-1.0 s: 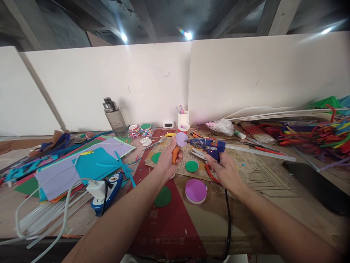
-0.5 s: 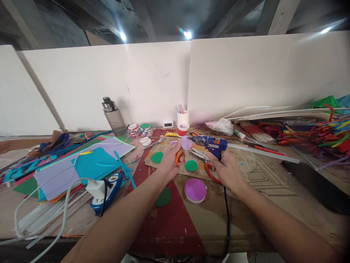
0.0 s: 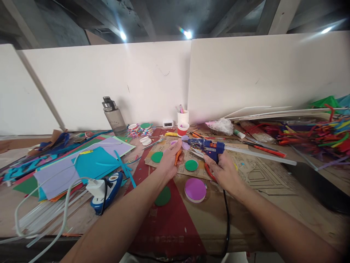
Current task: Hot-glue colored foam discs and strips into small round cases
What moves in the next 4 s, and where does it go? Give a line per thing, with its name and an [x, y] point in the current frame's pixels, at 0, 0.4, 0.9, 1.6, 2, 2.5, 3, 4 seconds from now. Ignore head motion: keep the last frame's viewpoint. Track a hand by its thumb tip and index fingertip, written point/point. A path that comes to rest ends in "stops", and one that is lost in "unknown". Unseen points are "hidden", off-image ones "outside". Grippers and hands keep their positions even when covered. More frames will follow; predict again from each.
left hand: [183, 139]/[179, 150] [176, 133]/[176, 146] [177, 134]/[177, 146] [181, 137]/[179, 149] [182, 138]/[183, 150] [176, 133]/[176, 147] [181, 137]/[181, 149] [178, 135]/[178, 146]

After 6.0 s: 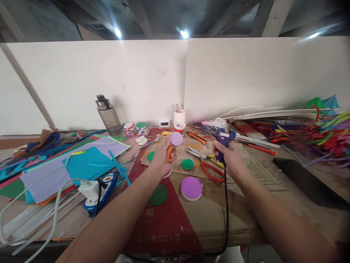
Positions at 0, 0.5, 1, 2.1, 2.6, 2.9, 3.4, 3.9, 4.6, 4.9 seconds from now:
blue hot glue gun: [223, 141] [236, 141] [239, 147] [238, 154] stops
lilac and green foam disc: [176, 139] [177, 139] [177, 139] [178, 141] hidden hidden hidden hidden [194, 147] [190, 144]
orange foam disc: [170, 153] [170, 152] [169, 152] [190, 148] [191, 147] [191, 148] [193, 149] [193, 148] [194, 146] hidden
left hand: [171, 131]/[173, 143] [172, 133]/[174, 142] [172, 133]/[174, 142] [173, 135]/[179, 139] [184, 140]/[190, 146] [191, 145]/[193, 151] [195, 153]/[191, 156] [195, 153]/[191, 154] [192, 145]/[193, 148] [192, 148]/[190, 148]
right hand: [213, 141]/[216, 145] [226, 145]/[230, 147] [232, 149]/[235, 148] [196, 147]/[196, 152] [195, 148]/[197, 148] [195, 150]/[200, 148] [194, 151]/[196, 153] [193, 152]/[197, 153] [201, 150]/[196, 149] [197, 154]/[190, 149]

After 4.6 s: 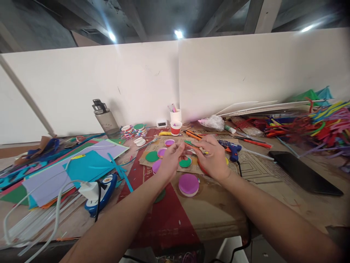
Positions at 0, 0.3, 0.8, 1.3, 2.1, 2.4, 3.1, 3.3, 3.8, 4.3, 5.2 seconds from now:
purple round foam case: [162, 153] [162, 153] [162, 153] [162, 153] [162, 153] [162, 153] [174, 147] [179, 148] [180, 149] [180, 147] [183, 150]
left hand: [186, 143]/[188, 146] [186, 146]/[185, 146] [191, 151]/[187, 151] [188, 152]/[183, 157] [191, 153]/[186, 157] [164, 144]/[162, 143] [180, 153]/[176, 141] [185, 156]/[182, 142] [192, 159]/[186, 141] [187, 151]/[186, 136] [187, 153]/[190, 143]
right hand: [195, 147]/[190, 147] [191, 152]/[185, 147] [189, 149]/[197, 152] [189, 149]/[191, 154] [187, 152]/[190, 153] [193, 145]/[196, 147] [191, 148]/[194, 149] [194, 145]/[194, 146] [195, 150]/[186, 149] [189, 151]/[184, 146] [187, 153]/[182, 143]

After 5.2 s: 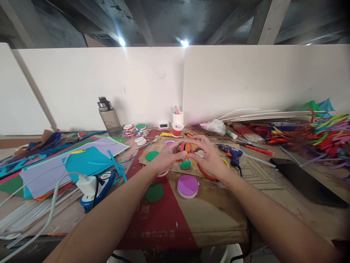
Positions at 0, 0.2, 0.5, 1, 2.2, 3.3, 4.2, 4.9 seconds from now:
orange foam disc: [188, 148] [190, 151] [191, 151] [190, 151] [189, 152] [169, 151] hidden [172, 152]
purple round foam case: [184, 148] [185, 148] [186, 150] [187, 152] [188, 154] [169, 154] hidden hidden
lilac and green foam disc: [185, 164] [185, 164] [185, 164] [185, 164] [185, 164] [185, 164] [192, 152] [195, 144]
lilac and green foam disc: hidden hidden hidden hidden hidden hidden [186, 165] [183, 150]
left hand: [188, 153]/[191, 144] [187, 151]/[191, 145] [187, 148]/[193, 147] [194, 158]/[196, 148] [195, 157]/[193, 153] [167, 151]/[170, 148] [186, 164]/[186, 160] [175, 152]/[180, 154]
right hand: [188, 153]/[183, 143] [190, 152]/[189, 146] [193, 146]/[194, 146] [193, 147]/[196, 146] [191, 153]/[192, 152] [187, 163]/[186, 155] [195, 150]/[194, 157] [197, 146]/[192, 147]

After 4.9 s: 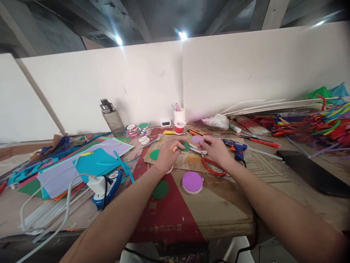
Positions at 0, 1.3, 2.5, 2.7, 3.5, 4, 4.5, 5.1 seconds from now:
lilac and green foam disc: [197, 140] [185, 143] [190, 143] [189, 143] [190, 144] [192, 144] [196, 140] [190, 139]
left hand: [178, 149]/[183, 151] [185, 141]/[182, 141] [188, 141]/[189, 145] [184, 138]/[188, 144] [191, 144]/[187, 148] [192, 144]/[189, 148] [189, 142]/[187, 146] [191, 143]/[191, 140]
right hand: [199, 142]/[195, 143] [200, 140]/[194, 138] [197, 145]/[188, 143] [196, 147]/[187, 142] [193, 144]/[189, 146] [193, 144]/[193, 149] [199, 139]/[196, 139] [194, 147]/[188, 141]

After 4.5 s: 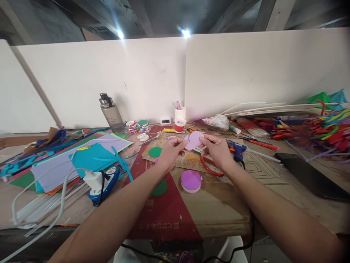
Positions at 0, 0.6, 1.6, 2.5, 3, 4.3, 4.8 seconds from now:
blue hot glue gun: [238, 149] [238, 149] [238, 149] [233, 147] [242, 143] [233, 142] [224, 128]
lilac and green foam disc: [197, 139] [190, 138] [191, 160] stops
lilac and green foam disc: [189, 143] [189, 146] [177, 138] [177, 136] [163, 125] [171, 138] [156, 128]
left hand: [189, 141]/[187, 145] [191, 142]/[191, 139] [177, 140]/[177, 138] [174, 138]/[177, 135] [165, 130]/[164, 129] [170, 138]/[170, 137] [155, 130]/[154, 129]
right hand: [199, 138]/[196, 139] [194, 146]/[188, 140] [194, 154]/[194, 158] [230, 150]/[240, 145] [237, 137]/[238, 137] [230, 145]/[236, 145] [220, 134]/[222, 134]

